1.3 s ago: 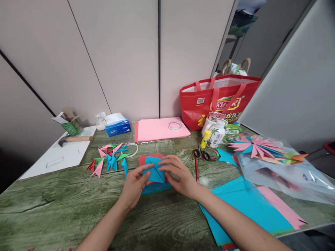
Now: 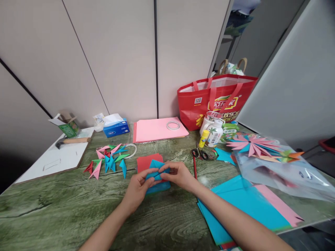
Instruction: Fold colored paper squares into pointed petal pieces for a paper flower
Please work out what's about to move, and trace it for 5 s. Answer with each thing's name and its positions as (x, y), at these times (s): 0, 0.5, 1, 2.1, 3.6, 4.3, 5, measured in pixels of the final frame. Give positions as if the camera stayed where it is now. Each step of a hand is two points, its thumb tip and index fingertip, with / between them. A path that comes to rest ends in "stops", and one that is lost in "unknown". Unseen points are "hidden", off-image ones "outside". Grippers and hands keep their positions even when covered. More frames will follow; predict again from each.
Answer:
left hand: (157, 178)/(159, 170) (155, 175)/(155, 170) (154, 174)/(155, 170) (153, 176)/(154, 168) (157, 180)/(157, 173) (155, 176)/(148, 160) (156, 176)/(150, 161)
right hand: (160, 176)/(159, 173) (161, 174)/(160, 171) (160, 173)/(161, 171) (162, 174)/(161, 170) (159, 181)/(164, 165) (163, 178)/(163, 163) (164, 175)/(163, 170)

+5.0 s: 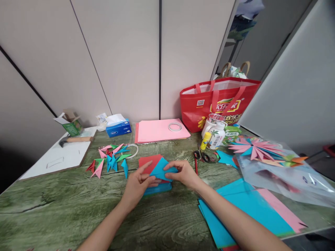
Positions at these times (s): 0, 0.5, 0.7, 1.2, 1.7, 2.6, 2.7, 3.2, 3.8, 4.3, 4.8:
folded blue paper square: (162, 170) (162, 171) (160, 170) (159, 179) (160, 178) (158, 183) (158, 183) (158, 182) (163, 192) stops
left hand: (158, 176)/(151, 161) (155, 175)/(150, 159) (158, 176)/(158, 166) (160, 179)/(158, 186) (161, 181)/(162, 183) (161, 180)/(161, 181) (161, 180)/(163, 180) (164, 183)/(165, 189) (169, 193)/(166, 203) stops
right hand: (165, 176)/(164, 170) (164, 178)/(163, 171) (162, 177)/(162, 171) (162, 174)/(161, 168) (161, 175)/(161, 171) (160, 176)/(155, 175) (159, 180)/(156, 171) (160, 179)/(159, 179) (162, 176)/(160, 173) (163, 174)/(161, 173) (164, 174)/(163, 174)

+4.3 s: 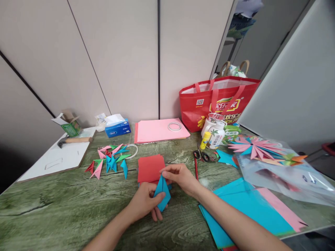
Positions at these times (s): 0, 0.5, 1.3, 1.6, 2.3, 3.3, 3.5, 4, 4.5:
folded blue paper square: (162, 193) (163, 193) (165, 196) (163, 191) (162, 187) (164, 192) (164, 192) (165, 194) (167, 199)
left hand: (170, 195)/(166, 204) (170, 195)/(167, 204) (173, 197)/(169, 206) (169, 192)/(169, 202) (170, 192)/(168, 195) (173, 195)/(172, 202) (172, 195)/(171, 201) (173, 196)/(173, 203) (175, 202)/(176, 209)
right hand: (163, 175)/(161, 174) (164, 174)/(163, 175) (162, 176)/(164, 179) (161, 175)/(160, 178) (160, 181)/(162, 180) (161, 172)/(167, 184) (161, 173)/(167, 185) (162, 170)/(169, 182) (160, 174)/(170, 185)

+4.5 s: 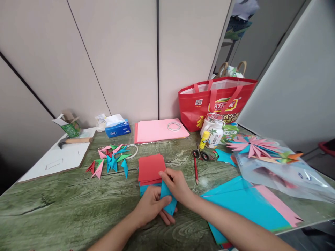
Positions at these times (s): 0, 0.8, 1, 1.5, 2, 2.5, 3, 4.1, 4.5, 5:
folded blue paper square: (167, 197) (166, 187) (160, 178) (159, 179) (165, 179) (157, 176) (157, 178) (157, 177) (157, 179) (160, 183)
left hand: (175, 200)/(176, 207) (169, 187)/(169, 197) (162, 178)/(165, 185) (158, 176)/(158, 178) (165, 183)/(166, 189) (155, 174)/(152, 169) (157, 178)/(155, 175) (155, 176)/(156, 175) (154, 176)/(156, 178) (158, 179)/(155, 173)
right hand: (161, 173)/(170, 183) (158, 178)/(167, 181) (158, 177)/(161, 176) (162, 174)/(162, 166) (161, 173)/(163, 169) (160, 174)/(163, 173) (160, 177)/(160, 174) stops

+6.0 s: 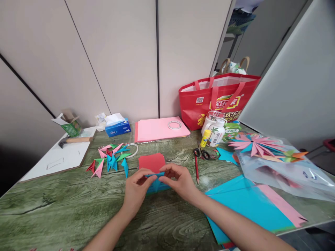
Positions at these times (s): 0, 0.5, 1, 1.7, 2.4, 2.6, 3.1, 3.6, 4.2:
folded blue paper square: (156, 181) (156, 183) (156, 171) (157, 172) (152, 175) (153, 179) (155, 184) (156, 176) (158, 181)
left hand: (156, 176)/(156, 176) (157, 178)/(157, 179) (153, 179)/(158, 176) (159, 177)/(160, 177) (158, 177)/(157, 173) (156, 178)/(155, 176) (158, 181)/(158, 179) (158, 176)/(156, 177) (160, 179)/(157, 184)
right hand: (160, 179)/(160, 172) (161, 177)/(165, 182) (162, 172)/(163, 171) (160, 176)/(162, 177) (159, 178)/(160, 176) (159, 180)/(161, 179) (160, 178)/(161, 186) (160, 174)/(162, 181) (159, 176)/(162, 183)

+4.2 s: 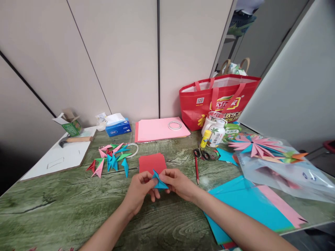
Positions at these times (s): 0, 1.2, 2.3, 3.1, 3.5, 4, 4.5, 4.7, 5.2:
folded blue paper square: (159, 181) (153, 174) (158, 174) (160, 175) (160, 179) (162, 174) (163, 176) (163, 175) (160, 178)
left hand: (161, 179)/(157, 184) (156, 173)/(155, 176) (162, 178)/(157, 178) (161, 175)/(161, 185) (161, 176)/(157, 186) (161, 177)/(158, 188) (162, 178)/(155, 189) (162, 177)/(158, 188) (160, 176)/(157, 184)

